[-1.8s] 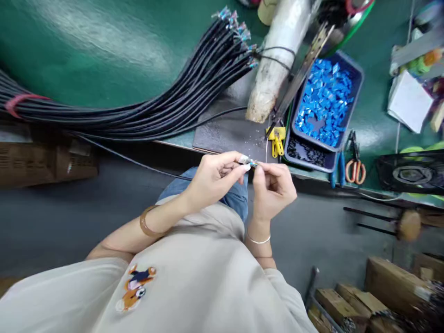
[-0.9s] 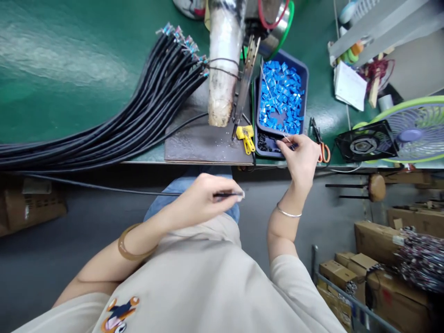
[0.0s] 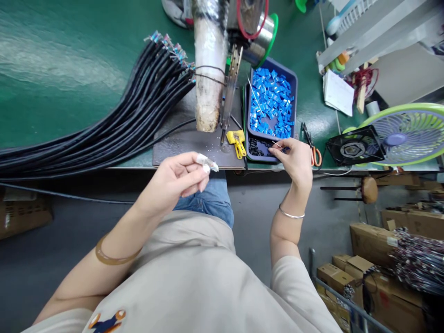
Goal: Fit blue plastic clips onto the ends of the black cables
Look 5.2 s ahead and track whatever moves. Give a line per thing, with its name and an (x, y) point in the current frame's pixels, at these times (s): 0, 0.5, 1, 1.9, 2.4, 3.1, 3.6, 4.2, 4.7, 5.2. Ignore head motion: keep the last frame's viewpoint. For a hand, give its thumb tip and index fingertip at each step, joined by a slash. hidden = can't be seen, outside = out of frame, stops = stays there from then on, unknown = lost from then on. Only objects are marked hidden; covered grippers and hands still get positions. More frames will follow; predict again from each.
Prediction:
black cable: (94, 200) (100, 199) (103, 198) (85, 200) (85, 201) (81, 200) (76, 199) (67, 200) (47, 208) (64, 201)
small black plastic piece: hidden hidden (275, 146) (220, 166) (219, 166) (216, 174) (213, 173) (232, 232) (193, 156) (212, 163)
thin silver solder wire: (258, 104) (247, 111) (259, 105) (215, 142) (216, 142) (221, 143) (224, 161) (258, 143) (252, 142) (245, 141)
left hand: (213, 171)/(213, 173) (211, 168)/(209, 170) (223, 181)/(227, 183) (216, 167)/(210, 171) (218, 171)/(214, 174) (213, 179)/(207, 169) (216, 183)/(211, 178) (221, 228)/(219, 240) (189, 163)/(192, 159) (212, 163)/(208, 166)
right hand: (271, 148)/(272, 150) (267, 143)/(269, 146) (272, 149)/(273, 150) (222, 164)/(227, 163) (223, 165)/(227, 164) (221, 174)/(224, 160) (219, 177)/(214, 172) (267, 168)/(270, 167) (259, 123)/(263, 125) (258, 145)/(267, 151)

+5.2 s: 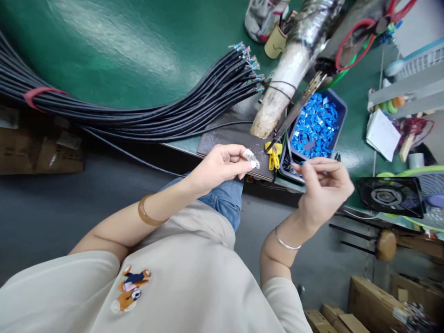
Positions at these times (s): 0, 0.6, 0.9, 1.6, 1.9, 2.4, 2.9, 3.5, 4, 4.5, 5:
black cable: (137, 160) (152, 159) (154, 158) (159, 158) stops
small blue plastic clip: (302, 165) (268, 166) (270, 164) (268, 156) stops
thin silver solder wire: (290, 154) hidden hidden (266, 165) (267, 160) stops
left hand: (258, 166)/(251, 167) (261, 165)/(254, 169) (261, 167)/(253, 168) (261, 161)/(255, 164) (261, 157)/(256, 160) stops
right hand: (303, 162)/(310, 170) (269, 175)/(270, 175) (274, 173)/(275, 174) (266, 170)/(268, 174) (268, 166)/(269, 169) (267, 166)/(268, 170) (269, 163)/(269, 168) (267, 166)/(270, 171) (266, 163)/(267, 166) (267, 165)/(269, 170) (265, 163)/(268, 166)

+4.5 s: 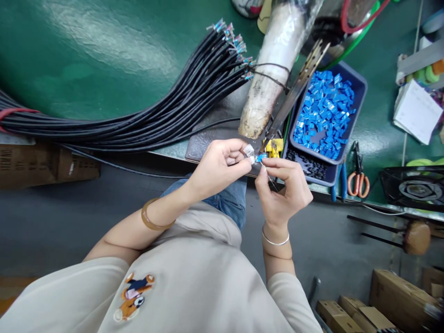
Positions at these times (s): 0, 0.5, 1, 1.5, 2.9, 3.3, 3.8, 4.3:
black cable: (133, 171) (132, 171) (136, 169) (136, 169) (132, 172) (128, 173) (117, 177) (122, 175)
small blue plastic clip: (261, 158) (262, 157) (262, 157) (262, 157) (260, 170) (263, 210) (255, 185) (251, 175)
thin silver solder wire: (261, 164) (260, 162) (260, 161) (260, 160) (268, 159) (302, 191) (266, 162) hidden
left hand: (255, 163)/(250, 165) (254, 160)/(247, 166) (254, 159)/(250, 164) (251, 158)/(247, 164) (250, 173)/(246, 174) (245, 202)/(243, 211) (247, 195)/(244, 191) (248, 180)/(242, 189)
right hand: (262, 168)/(263, 175) (261, 166)/(262, 171) (261, 165)/(263, 171) (261, 164)/(263, 169) (267, 175)/(268, 181) (353, 216)/(353, 213) (256, 173)/(257, 181) (257, 186)/(253, 173)

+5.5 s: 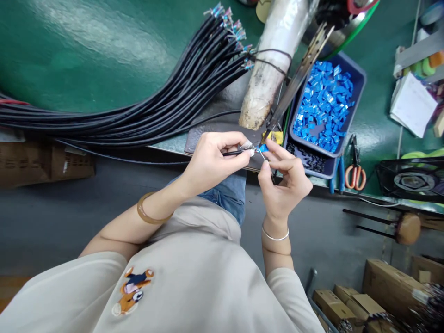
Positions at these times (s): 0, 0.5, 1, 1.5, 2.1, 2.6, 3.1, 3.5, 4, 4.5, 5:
black cable: (129, 161) (134, 158) (131, 159) (127, 161) (130, 158) (133, 157) (128, 160) (124, 160) (112, 171) stops
small blue plastic clip: (263, 148) (264, 147) (265, 145) (262, 150) (262, 146) (261, 150) (260, 150) (267, 159) (257, 172) (255, 173) (256, 165)
thin silver solder wire: (262, 155) (262, 156) (261, 154) (262, 158) (259, 151) (263, 156) (261, 157) (270, 156) (284, 155) (279, 157) (282, 163)
left hand: (251, 153)/(249, 160) (249, 152)/(247, 157) (250, 149)/(247, 156) (247, 155)/(248, 159) (250, 151)/(248, 156) (249, 156)/(248, 158) (248, 154)/(247, 157) (253, 166)/(253, 163) (249, 173)/(236, 184) (249, 177)/(243, 180) (247, 171)/(240, 176)
right hand: (263, 165)/(265, 167) (262, 166)/(264, 167) (263, 162)/(262, 163) (261, 166)/(262, 167) (261, 160)/(261, 161) (262, 165)/(263, 166) (261, 165)/(262, 168) (266, 167)/(268, 168) (263, 178)/(261, 166) (259, 181)/(257, 165) (253, 178)/(252, 167)

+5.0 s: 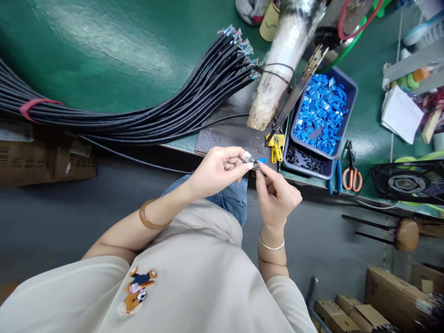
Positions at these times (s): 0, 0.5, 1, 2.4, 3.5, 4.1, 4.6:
black cable: (136, 164) (138, 162) (141, 159) (154, 154) (142, 157) (150, 159) (154, 155)
small blue plastic clip: (262, 162) (265, 160) (263, 154) (268, 148) (267, 162) (268, 154) (268, 147)
thin silver solder wire: (286, 160) (289, 165) (263, 160) (266, 153) hidden (271, 160) (266, 153)
left hand: (253, 167)/(247, 172) (254, 167)/(254, 169) (255, 157)/(251, 164) (261, 149)/(256, 156) (258, 170)/(258, 173) (263, 156)/(258, 163) (262, 150)/(258, 155)
right hand: (258, 174)/(258, 164) (311, 181)/(324, 171) (262, 167)/(265, 168) (267, 160)/(268, 162) (263, 169)/(263, 170) (271, 169)/(275, 167) (267, 162)/(270, 161)

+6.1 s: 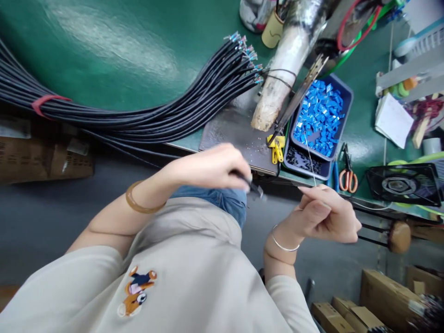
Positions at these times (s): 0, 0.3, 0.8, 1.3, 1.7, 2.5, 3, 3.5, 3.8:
black cable: (139, 157) (136, 164) (152, 160) (155, 155) (149, 165) (141, 159) (143, 160) (142, 158) (145, 156)
small blue plastic clip: (261, 194) (252, 164) (262, 163) (265, 167) (273, 170) (255, 172) (257, 173) (260, 164) (262, 160)
thin silver solder wire: (310, 159) (303, 169) (276, 146) (277, 149) (281, 161) (265, 148) (265, 149) (269, 152) (277, 150)
left hand: (248, 185)/(248, 186) (254, 166)/(248, 170) (261, 167)/(254, 165) (261, 168)/(258, 167) (261, 176)/(254, 182) (259, 174)/(251, 178) (260, 174)/(246, 172) (261, 164)/(256, 160) (262, 164)/(259, 164)
right hand: (307, 201)/(288, 183) (315, 205)/(302, 187) (261, 164)/(260, 163) (267, 167)/(265, 167) (300, 169)/(293, 175) (258, 167)/(255, 165) (261, 164)/(259, 168) (269, 170)/(264, 168) (277, 167)/(274, 165)

